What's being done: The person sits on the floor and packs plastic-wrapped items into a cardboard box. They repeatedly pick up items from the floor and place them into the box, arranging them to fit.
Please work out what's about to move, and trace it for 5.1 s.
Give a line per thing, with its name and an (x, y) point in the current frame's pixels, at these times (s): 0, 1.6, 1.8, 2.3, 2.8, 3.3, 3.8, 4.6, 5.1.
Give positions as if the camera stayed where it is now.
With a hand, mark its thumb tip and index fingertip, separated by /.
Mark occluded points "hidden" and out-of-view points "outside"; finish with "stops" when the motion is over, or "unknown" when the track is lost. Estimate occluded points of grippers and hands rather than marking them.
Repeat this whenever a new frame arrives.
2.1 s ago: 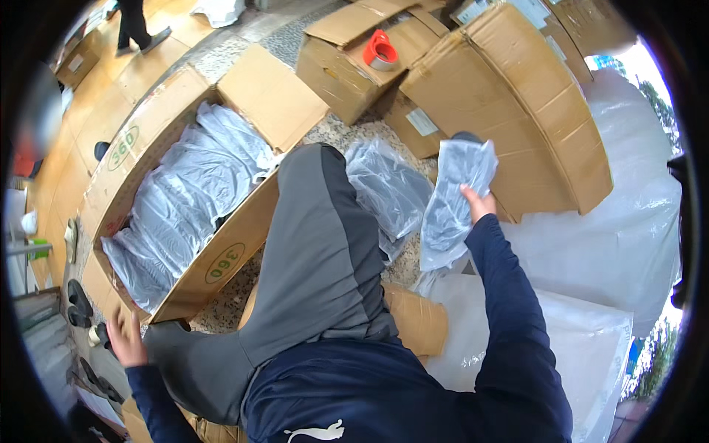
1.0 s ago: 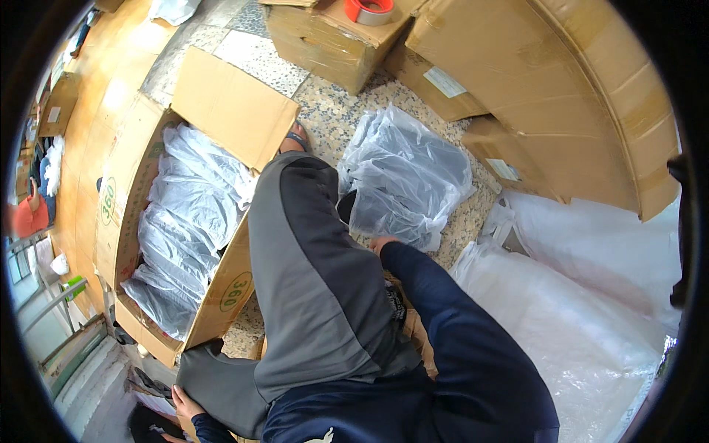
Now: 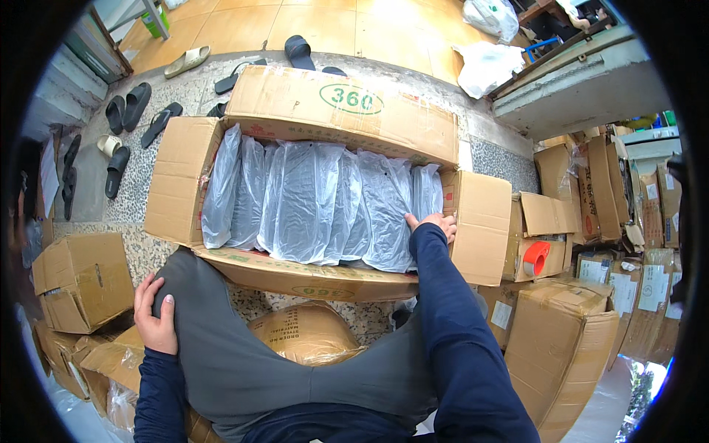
plastic-wrapped dark slippers: (428, 197) (429, 313) (456, 313) hidden hidden hidden hidden (468, 324) (468, 324)
bundle of plastic-wrapped slippers: (388, 210) (388, 210) (388, 210) (394, 212) (393, 207) (362, 304) (388, 321) (430, 366) (426, 338)
left hand: (165, 299)/(159, 282) (132, 265)/(128, 254) (171, 266)/(162, 255) (284, 261)/(278, 245) (297, 255)/(290, 236) (303, 289)/(346, 279) (337, 321)/(363, 297) (151, 237)/(144, 223) (144, 254)/(139, 244)
right hand: (408, 217)/(443, 217) (418, 325)/(421, 335) (468, 321)/(477, 325) (402, 218)/(430, 212) (401, 229)/(424, 216) (390, 355)/(399, 305) (437, 360)/(445, 315) (436, 371)/(434, 368) (444, 343)/(447, 346)

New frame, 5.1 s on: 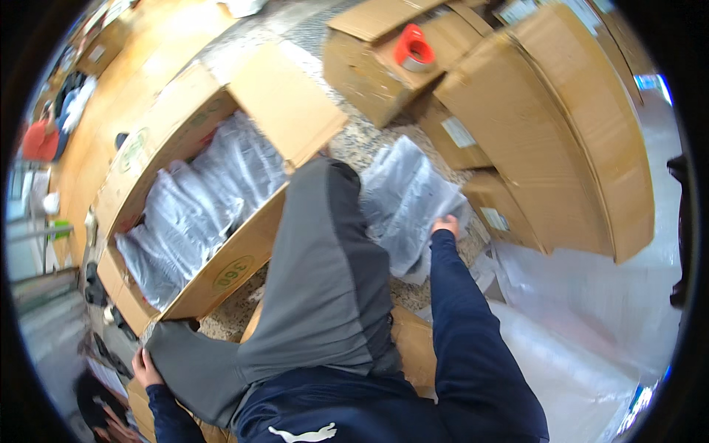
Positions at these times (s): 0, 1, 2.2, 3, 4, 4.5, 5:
plastic-wrapped dark slippers: hidden (187, 200) (485, 250) (431, 225) hidden hidden hidden
left hand: (144, 345)/(142, 342) (142, 266)/(146, 262) (187, 295)/(185, 293) (152, 338)/(148, 342) (186, 294)/(183, 289) unknown
right hand: (443, 211)/(452, 210) (180, 219)/(195, 189) (482, 248)/(492, 238) (427, 246)/(444, 240) unknown

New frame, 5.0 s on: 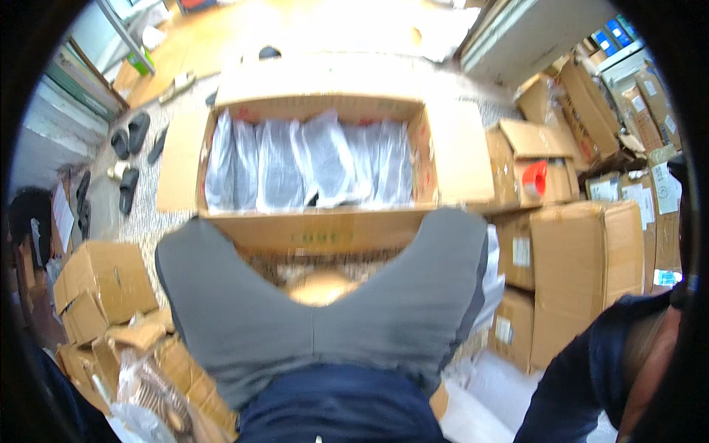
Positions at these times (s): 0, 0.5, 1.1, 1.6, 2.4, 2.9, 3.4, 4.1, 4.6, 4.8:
plastic-wrapped dark slippers: (327, 161) (327, 161) (328, 166) (333, 166) (373, 134) (543, 254) (482, 282) hidden hidden hidden
left hand: (110, 189)/(119, 169) (78, 140)/(96, 121) (250, 144)/(251, 141) (245, 130)/(250, 129) (335, 165)/(320, 134) (324, 214)/(332, 186) (175, 236)/(173, 235) (267, 183)/(261, 175) (264, 170)/(259, 161) (268, 176)/(263, 166)

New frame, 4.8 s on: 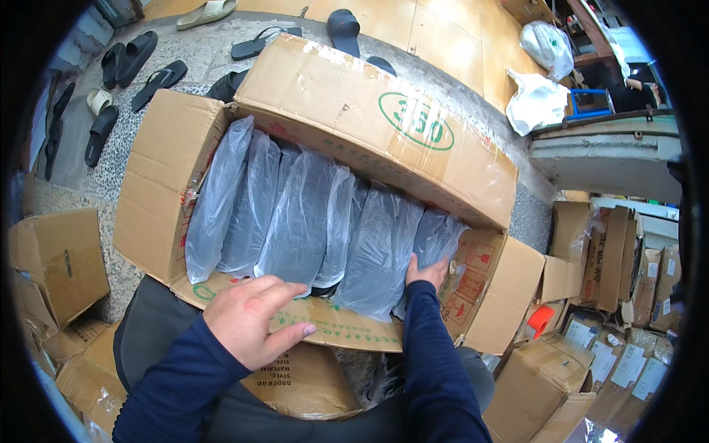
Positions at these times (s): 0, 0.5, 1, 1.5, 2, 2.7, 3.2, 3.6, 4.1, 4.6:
plastic-wrapped dark slippers: (433, 253) (440, 267) outside (452, 424) (441, 395) hidden hidden hidden hidden hidden
plastic-wrapped dark slippers: (377, 255) (377, 255) (377, 255) (377, 255) (377, 255) (377, 255) (371, 244) (366, 250) (513, 318) (527, 354)
plastic-wrapped dark slippers: (337, 227) (337, 227) (337, 227) (337, 227) (337, 227) (337, 227) (337, 227) (337, 227) (335, 218) (381, 284)
left hand: (308, 329)/(298, 291) (302, 323)/(295, 286) (497, 431)/(507, 389) (136, 210)/(139, 186) (111, 250)/(107, 241) (204, 289)/(197, 264) (289, 264)/(280, 234) (285, 267)/(277, 240) (349, 259)/(323, 225) (336, 314)/(337, 261)
right hand: (412, 258)/(447, 256) (429, 263)/(458, 257) (501, 428)/(504, 382) (428, 423)/(450, 410) (399, 385)/(409, 374) (498, 362)/(510, 355) (360, 253)/(395, 253) (364, 272)/(372, 261) (502, 353)/(513, 333) (496, 353)/(498, 339)

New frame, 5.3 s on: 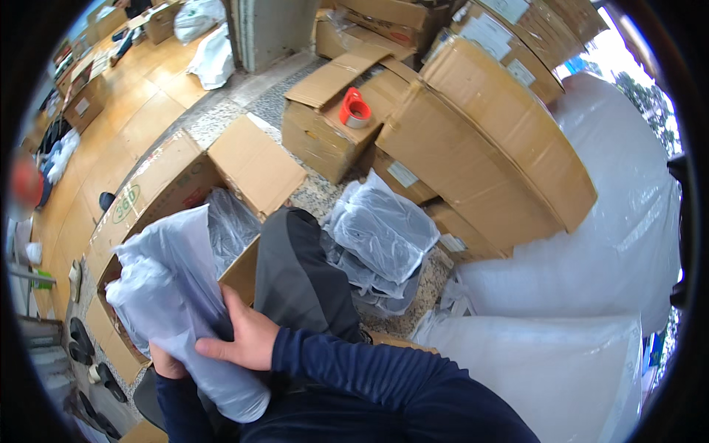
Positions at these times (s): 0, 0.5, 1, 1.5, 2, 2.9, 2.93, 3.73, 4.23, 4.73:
plastic-wrapped dark slippers: (188, 310) (406, 229) (399, 224) (366, 228) (366, 228) (366, 228) (366, 228) hidden hidden hidden
plastic-wrapped dark slippers: (183, 260) (367, 184) (399, 237) (391, 234) (391, 234) (391, 234) (391, 234) hidden hidden hidden
left hand: (162, 323)/(168, 296) (382, 263)/(345, 189) (181, 344)/(180, 336) (171, 349)/(170, 346) (175, 348)/(175, 346) (177, 346)/(176, 344) (176, 353)/(174, 352) (164, 352)/(159, 354) (171, 310)/(160, 313) (181, 307)/(155, 308)
right hand: (204, 340)/(221, 280) (376, 273)/(408, 192) (415, 216)/(411, 222) (353, 228)/(363, 206) outside unknown

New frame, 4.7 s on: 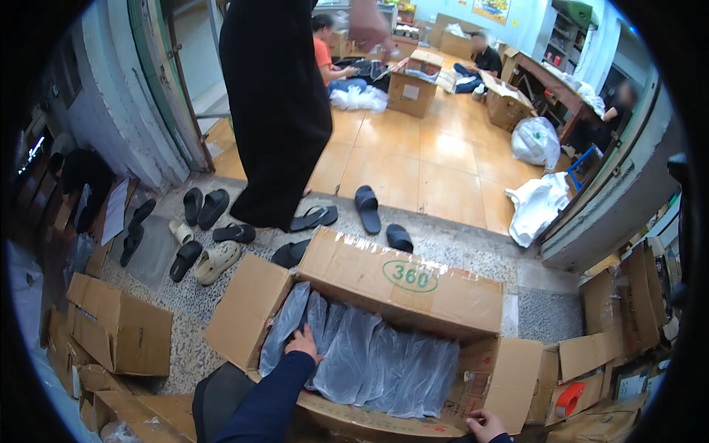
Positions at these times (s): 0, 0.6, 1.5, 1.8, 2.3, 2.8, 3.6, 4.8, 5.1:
plastic-wrapped dark slippers: (314, 332) (309, 330) (319, 364) (310, 344) (308, 337) (323, 339) (340, 335) stops
plastic-wrapped dark slippers: (438, 377) (438, 377) (438, 377) (445, 377) (432, 380) (439, 374) (538, 397) (435, 378) (431, 379)
left hand: (323, 358)/(302, 325) (315, 337)/(296, 310) (312, 347)/(311, 339) (297, 341)/(290, 318) (290, 331)/(287, 303) (317, 361)/(309, 330) (436, 399)/(436, 394) (412, 398)/(417, 388) (417, 393)/(416, 387)
right hand: (467, 421)/(470, 415) (459, 422)/(464, 416) (363, 396)/(378, 378) (422, 388)/(453, 384) (439, 386)/(456, 378) (421, 380)/(450, 376) (532, 418)/(544, 404) (444, 379)/(447, 381) (435, 374)/(427, 376)

